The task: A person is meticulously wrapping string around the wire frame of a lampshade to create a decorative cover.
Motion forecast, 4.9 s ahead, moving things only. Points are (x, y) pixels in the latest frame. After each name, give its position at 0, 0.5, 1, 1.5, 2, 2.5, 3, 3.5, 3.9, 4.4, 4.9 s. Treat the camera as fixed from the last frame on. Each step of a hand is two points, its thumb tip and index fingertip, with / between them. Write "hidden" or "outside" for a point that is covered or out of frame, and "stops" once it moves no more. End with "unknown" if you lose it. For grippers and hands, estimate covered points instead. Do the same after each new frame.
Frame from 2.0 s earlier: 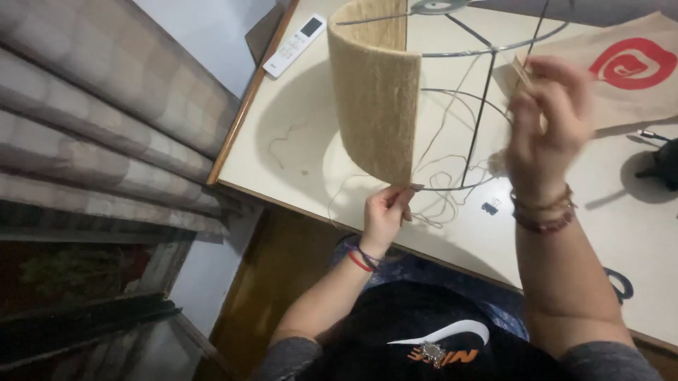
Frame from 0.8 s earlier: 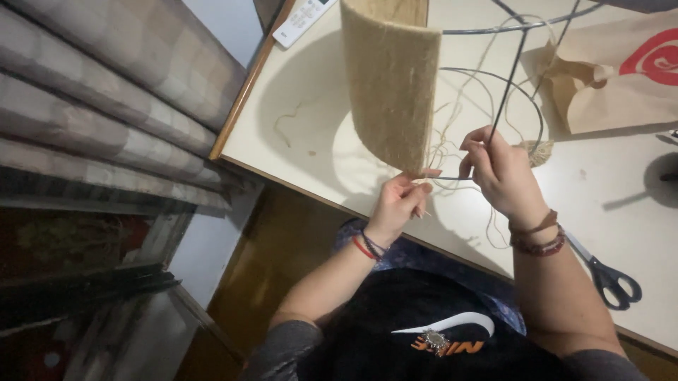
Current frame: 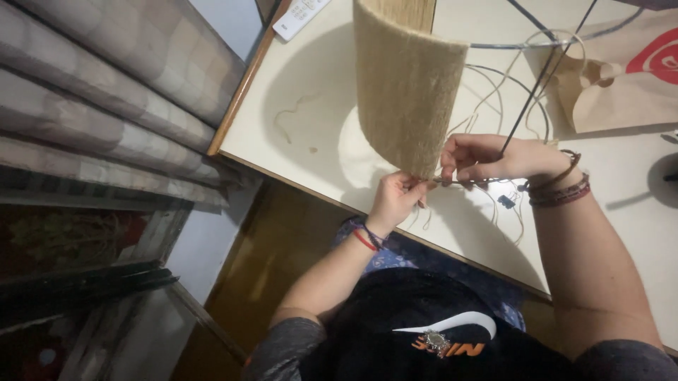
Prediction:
wire lampshade frame partly wrapped in twine: (461, 79) (463, 80) (474, 60) (472, 69) (472, 70) (476, 66) (481, 71) (488, 67) (478, 68) (472, 56) (496, 62)
left hand: (433, 184)/(427, 194) (424, 174)/(421, 173) (485, 68)/(470, 70) (487, 50)/(433, 94) (499, 33)/(490, 56) (457, 168)/(481, 165) (437, 188)/(439, 185) (442, 176)/(449, 188) (438, 179)/(446, 178) (438, 172)/(448, 171) (437, 176)/(436, 200)
right hand: (459, 178)/(447, 173) (465, 183)/(430, 167) (460, 173)/(442, 144) (538, 68)/(481, 55) (536, 53)/(491, 48) (564, 54)/(542, 102) (581, 56)/(549, 104) (518, 124)/(535, 83) (495, 112)/(496, 111) (533, 181)/(548, 158) (545, 175)/(550, 182)

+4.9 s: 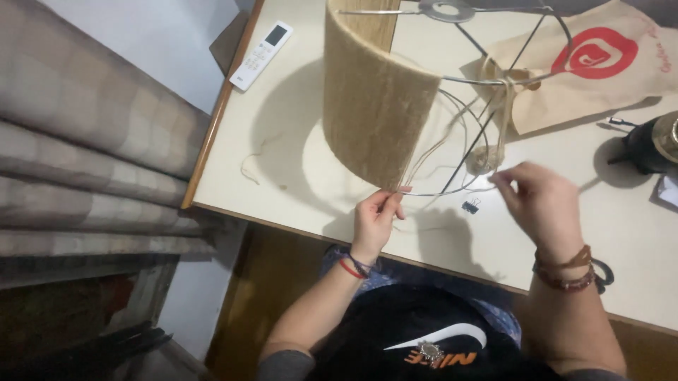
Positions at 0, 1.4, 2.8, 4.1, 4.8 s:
wire lampshade frame partly wrapped in twine: (426, 85) (411, 89) (424, 96) (415, 109) (420, 113)
left hand: (397, 194)/(400, 217) (401, 194)/(406, 218) (418, 174)/(419, 182) (411, 143)/(395, 158) (446, 136)/(455, 144)
right hand: (491, 178)/(498, 184) (544, 167)/(550, 164) (438, 198)/(403, 184) (436, 180)/(421, 145) (443, 160)/(453, 133)

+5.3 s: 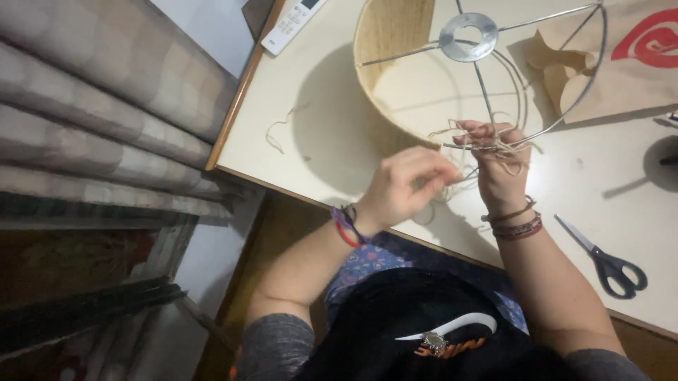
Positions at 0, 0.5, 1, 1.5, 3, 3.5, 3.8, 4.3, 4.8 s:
wire lampshade frame partly wrapped in twine: (458, 85) (455, 80) (454, 77) (457, 84) (418, 54) (418, 54) (418, 54) (419, 54) (427, 34)
ball of beige twine: (512, 132) (512, 132) (512, 132) hidden (639, 206) (566, 210) (513, 207) (441, 201) (452, 174)
small black binder clip: (499, 195) (499, 195) (524, 182) (440, 148) (355, 81) stops
left hand: (452, 177)/(459, 175) (452, 184)/(457, 179) (458, 192)/(461, 183) (449, 186)/(458, 183) (470, 184)/(493, 164) (451, 210)/(446, 211) (424, 200)/(427, 193) (404, 94)/(402, 102) (399, 26)/(411, 16)
right hand: (468, 141)/(478, 131) (534, 202)/(533, 193) (527, 184)/(537, 182) (443, 148)/(456, 143) (652, 204)/(608, 188) (543, 206)/(552, 199) (492, 209)/(504, 185) (435, 213)/(439, 185) (443, 187)/(444, 161)

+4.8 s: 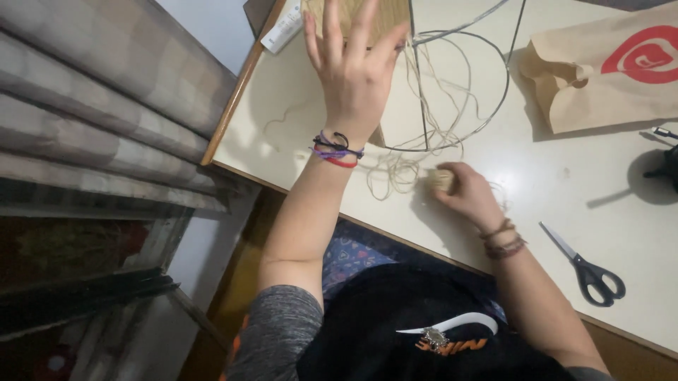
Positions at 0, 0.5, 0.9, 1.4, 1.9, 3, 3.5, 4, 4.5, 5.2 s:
wire lampshade frame partly wrapped in twine: (424, 42) (406, 46) (410, 51) (410, 51) (416, 46) (410, 35) (408, 35) (405, 33) (403, 39) (404, 48)
ball of beige twine: (442, 182) (514, 200) (444, 167) (456, 152) (488, 173) (461, 149) (459, 190) (498, 109) (443, 67) (525, 205)
left hand: (395, 35)/(406, 26) (378, 53)/(384, 49) (388, 72)/(394, 70) (379, 78)/(391, 76) (384, 80)/(391, 76) (372, 76)/(388, 66) (370, 88)/(389, 79) (369, 85)/(388, 74) (367, 91)/(387, 79) (451, 182)/(448, 156)
right hand: (435, 193)/(437, 167) (499, 204)/(518, 180) (432, 172)/(439, 147) (454, 158)/(435, 153) (473, 172)/(476, 145) (456, 154)/(454, 133) (463, 191)/(458, 181) (477, 112)/(493, 92) (433, 64)/(442, 44) (522, 192)/(517, 184)

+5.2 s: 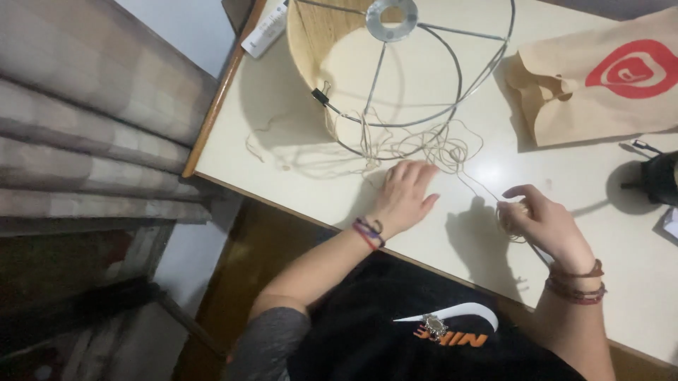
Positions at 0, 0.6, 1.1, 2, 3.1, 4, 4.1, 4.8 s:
ball of beige twine: (513, 219) (424, 213) (514, 205) (470, 231) (518, 220) (464, 121) (428, 115) (483, 133)
left hand: (440, 196)/(437, 169) (394, 237)/(401, 226) (357, 230)/(355, 207) (462, 248)/(461, 256) (483, 254)/(499, 219) (403, 147)/(399, 154) (392, 104)/(388, 94) (478, 159)/(489, 103)
right hand: (510, 209)/(504, 199) (424, 222)/(427, 204) (502, 200)/(513, 198) (465, 201)/(437, 214) (532, 192)/(522, 195) (452, 132)/(466, 99) (428, 131)/(424, 100) (458, 162)/(462, 165)

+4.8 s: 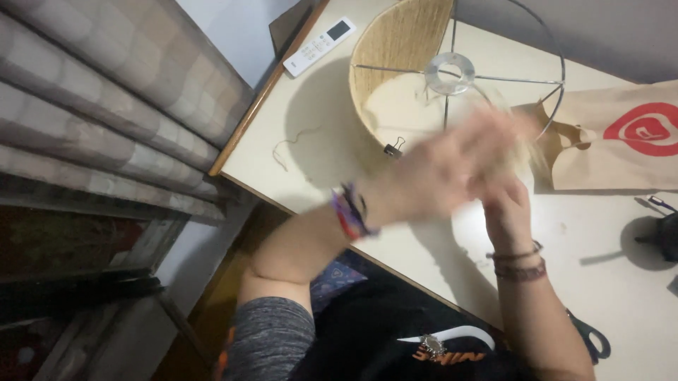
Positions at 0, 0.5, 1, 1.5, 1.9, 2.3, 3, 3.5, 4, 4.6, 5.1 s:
wire lampshade frame partly wrapped in twine: (445, 104) (445, 104) (451, 111) (446, 100) (445, 97) (439, 120) (447, 125) stops
ball of beige twine: (514, 157) (450, 240) (506, 227) (460, 180) (433, 152) (428, 152) (423, 144) (432, 124) (500, 285) hidden hidden
left hand: (503, 184)/(519, 134) (469, 258)/(460, 236) (421, 203)/(419, 191) (445, 174)/(439, 173) (437, 183)/(429, 183) (422, 207)/(418, 199) (401, 147)/(398, 135) (427, 132)/(435, 111) (491, 298)/(523, 274) (435, 249)/(441, 240) (438, 206)/(443, 198)
right hand: (478, 191)/(482, 194) (479, 229)/(466, 207) (503, 236)/(500, 205) (401, 232)/(391, 218) (427, 196)/(439, 149) (471, 198)/(474, 174) (413, 145)/(412, 126) (435, 161)/(423, 159) (531, 218)/(455, 212) (414, 261)/(414, 226) (448, 245)/(442, 234)

